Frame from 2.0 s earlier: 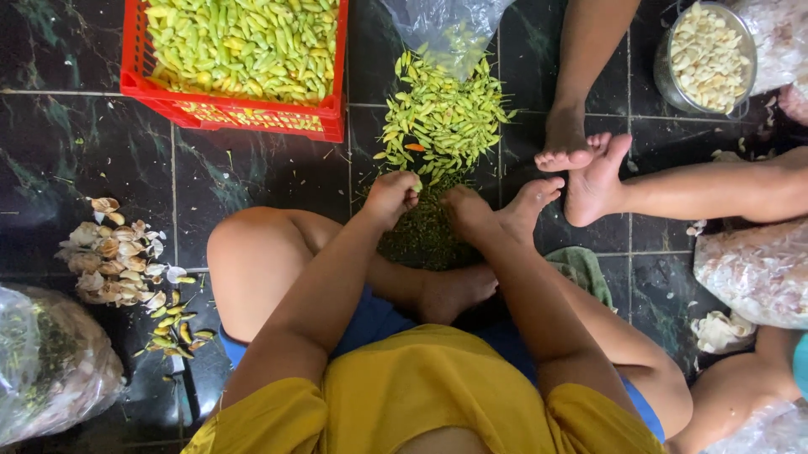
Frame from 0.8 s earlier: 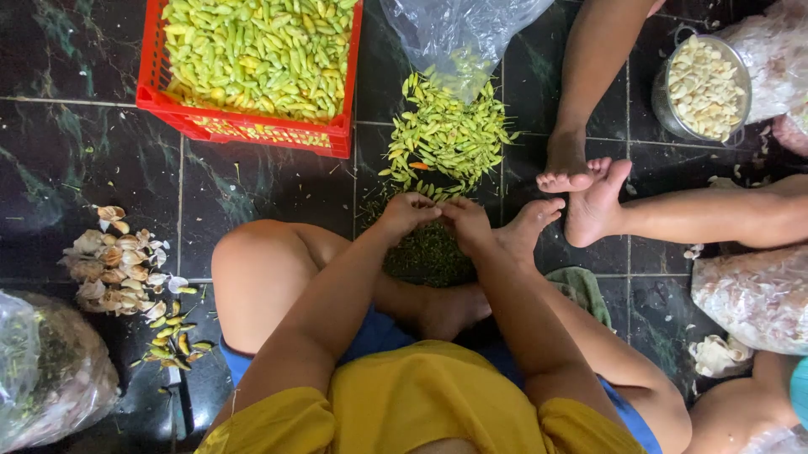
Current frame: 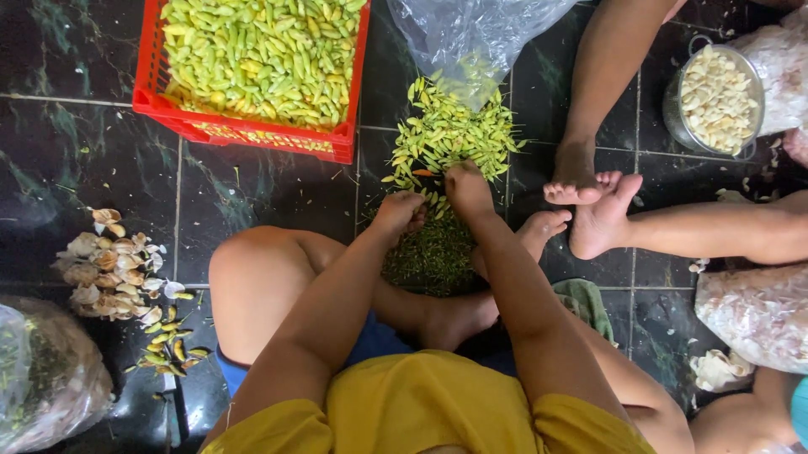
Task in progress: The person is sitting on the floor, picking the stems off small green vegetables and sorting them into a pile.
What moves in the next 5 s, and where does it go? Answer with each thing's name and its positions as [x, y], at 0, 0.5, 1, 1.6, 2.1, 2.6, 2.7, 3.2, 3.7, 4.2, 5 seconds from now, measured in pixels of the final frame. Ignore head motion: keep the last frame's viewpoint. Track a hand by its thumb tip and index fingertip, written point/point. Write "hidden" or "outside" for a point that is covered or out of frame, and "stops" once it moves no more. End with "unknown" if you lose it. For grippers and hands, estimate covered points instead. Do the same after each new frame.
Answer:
first handful of small green chilies: [418, 214] [412, 217] [434, 202] hidden hidden hidden hidden hidden hidden hidden hidden
left hand: [423, 194]/[426, 198] [414, 189]/[420, 203] [439, 198]/[429, 197] outside [390, 158]/[387, 156] [413, 187]/[402, 179] [419, 203]/[410, 196] [429, 228]/[424, 226] [412, 200]/[412, 198] [410, 210]/[401, 219] [420, 217]/[416, 219]
right hand: [446, 181]/[451, 180] [440, 178]/[447, 176] [446, 207]/[444, 211] [455, 235]/[456, 231] [434, 180]/[436, 190] [421, 169]/[427, 169] [424, 189]/[427, 186] [436, 219]/[440, 219] [434, 197]/[440, 197] [433, 200]/[435, 206] [433, 206]/[434, 209]

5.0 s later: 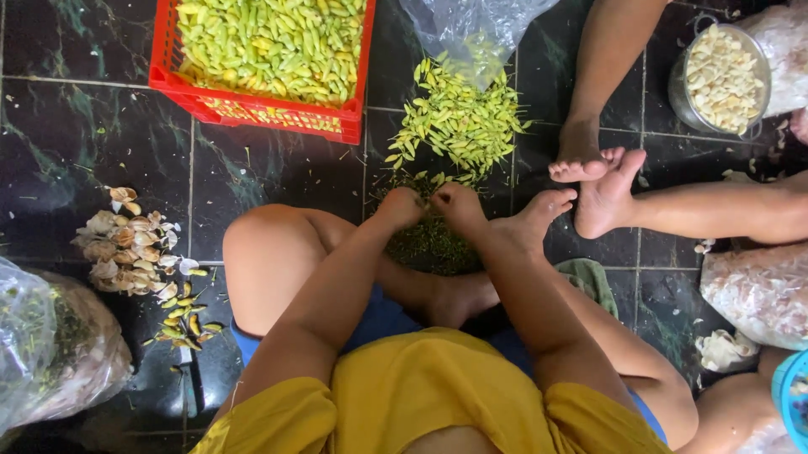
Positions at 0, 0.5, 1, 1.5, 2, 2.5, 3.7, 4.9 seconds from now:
left hand: [421, 206]/[417, 209] [404, 168]/[400, 167] [414, 172]/[411, 165] [407, 166]/[410, 156] [423, 181]/[424, 174] [416, 166]/[419, 164] [421, 178]/[415, 172] [431, 187]/[425, 178]
right hand: [434, 195]/[435, 198] [433, 159]/[440, 158] [424, 158]/[424, 162] [426, 174]/[425, 169] [430, 167]/[433, 171] [437, 178]/[439, 180] [438, 172]/[439, 167] [450, 184]/[447, 180]

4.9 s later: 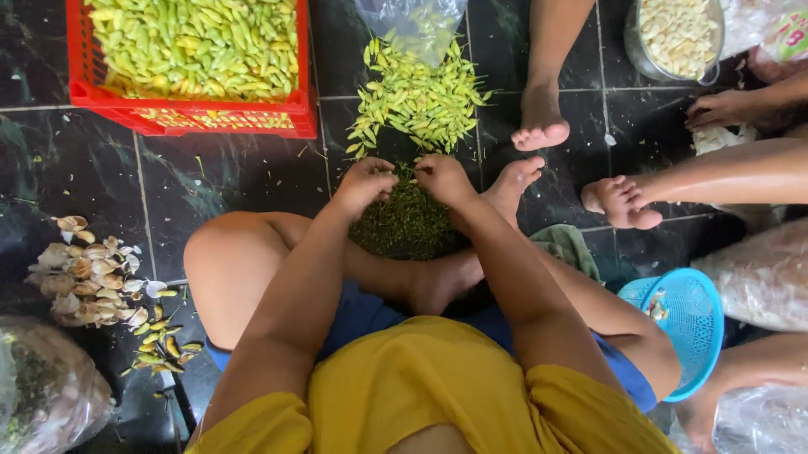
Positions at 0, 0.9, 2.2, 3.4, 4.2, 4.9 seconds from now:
left hand: [398, 180]/[392, 171] [388, 173]/[394, 169] [401, 186]/[396, 186] [384, 169]/[380, 170] [382, 172]/[383, 175] [409, 197]/[404, 193]
right hand: [417, 175]/[415, 170] [420, 187]/[426, 187] [424, 188]/[439, 185] [417, 171]/[421, 167] [417, 176]/[419, 181] [409, 184]/[408, 182]

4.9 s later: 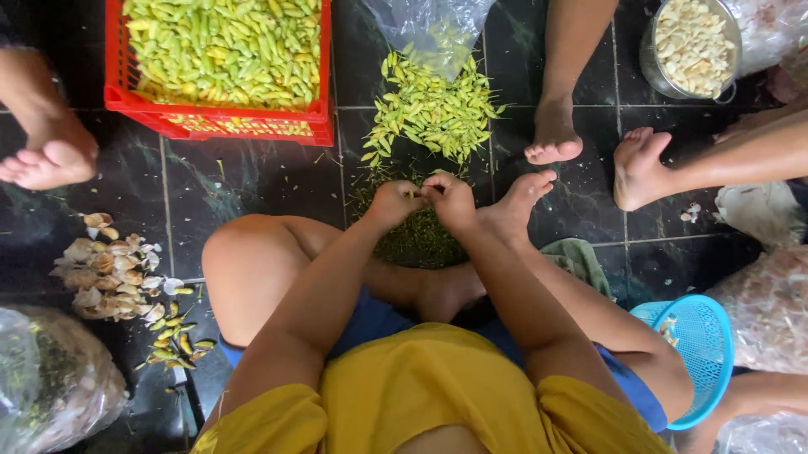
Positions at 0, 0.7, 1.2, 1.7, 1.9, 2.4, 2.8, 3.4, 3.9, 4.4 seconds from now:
second handful of small green chilies: [414, 193] [404, 193] [414, 187] [404, 191] [417, 185] [402, 164] [404, 178] [417, 199] outside hidden
left hand: [425, 202]/[419, 198] [412, 185]/[409, 183] [421, 191]/[416, 190] [414, 188]/[407, 181] [425, 186]/[416, 183] [421, 171]/[417, 167] [416, 182]/[412, 182] [427, 209]/[426, 201] outside unknown
right hand: [425, 190]/[424, 188] [440, 177]/[446, 179] [431, 171]/[431, 169] [446, 185]/[447, 183] [436, 196]/[436, 191] [433, 192]/[433, 196] [433, 209]/[435, 203] [433, 191]/[431, 192] [435, 194]/[428, 194] [409, 215]/[410, 210]

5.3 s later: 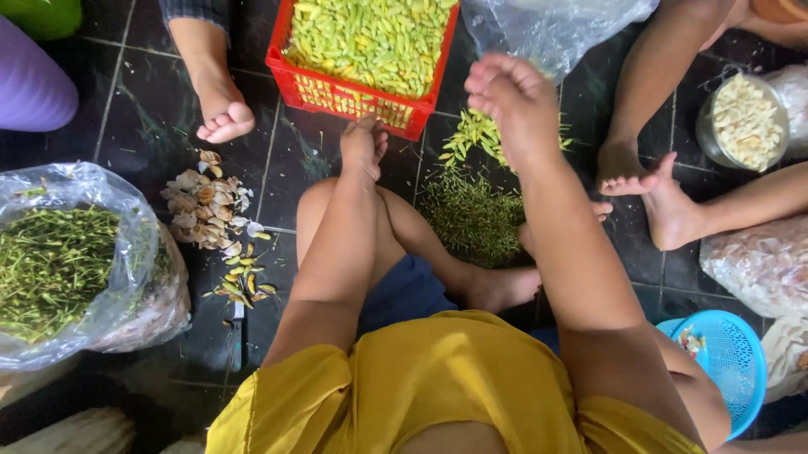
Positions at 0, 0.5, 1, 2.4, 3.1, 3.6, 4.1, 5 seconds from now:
left hand: [368, 112]/[370, 117] [301, 88]/[298, 92] [294, 83]/[280, 83] [329, 91]/[288, 87] [332, 90]/[294, 88] [333, 91]/[294, 90] [302, 95]/[282, 97] [276, 185]/[278, 179]
right hand: [485, 78]/[480, 66] [422, 115]/[441, 80] [362, 34]/outside outside outside outside unknown

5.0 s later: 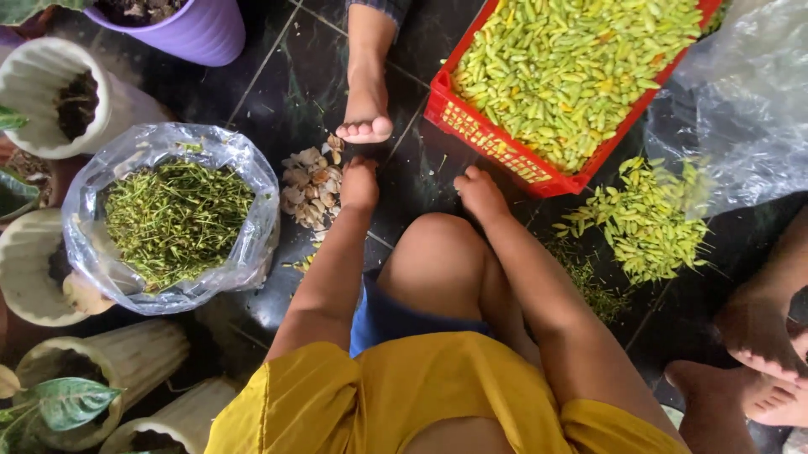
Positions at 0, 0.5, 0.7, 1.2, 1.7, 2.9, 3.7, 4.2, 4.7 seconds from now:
left hand: [375, 171]/[379, 165] [453, 205]/[458, 195] [451, 205]/[456, 195] [564, 226]/[565, 211] [573, 143]/[556, 141] [516, 435]/[521, 423] [539, 366]/[535, 351] [567, 358]/[561, 350] [568, 369]/[563, 364]
right hand: [456, 190]/[461, 181] [461, 191]/[455, 189] [541, 133]/[536, 129] [580, 245]/[582, 234] [663, 286]/[656, 280] [616, 338]/[616, 332] [625, 171]/[639, 152] [625, 143]/[638, 123] [671, 175]/[660, 159]

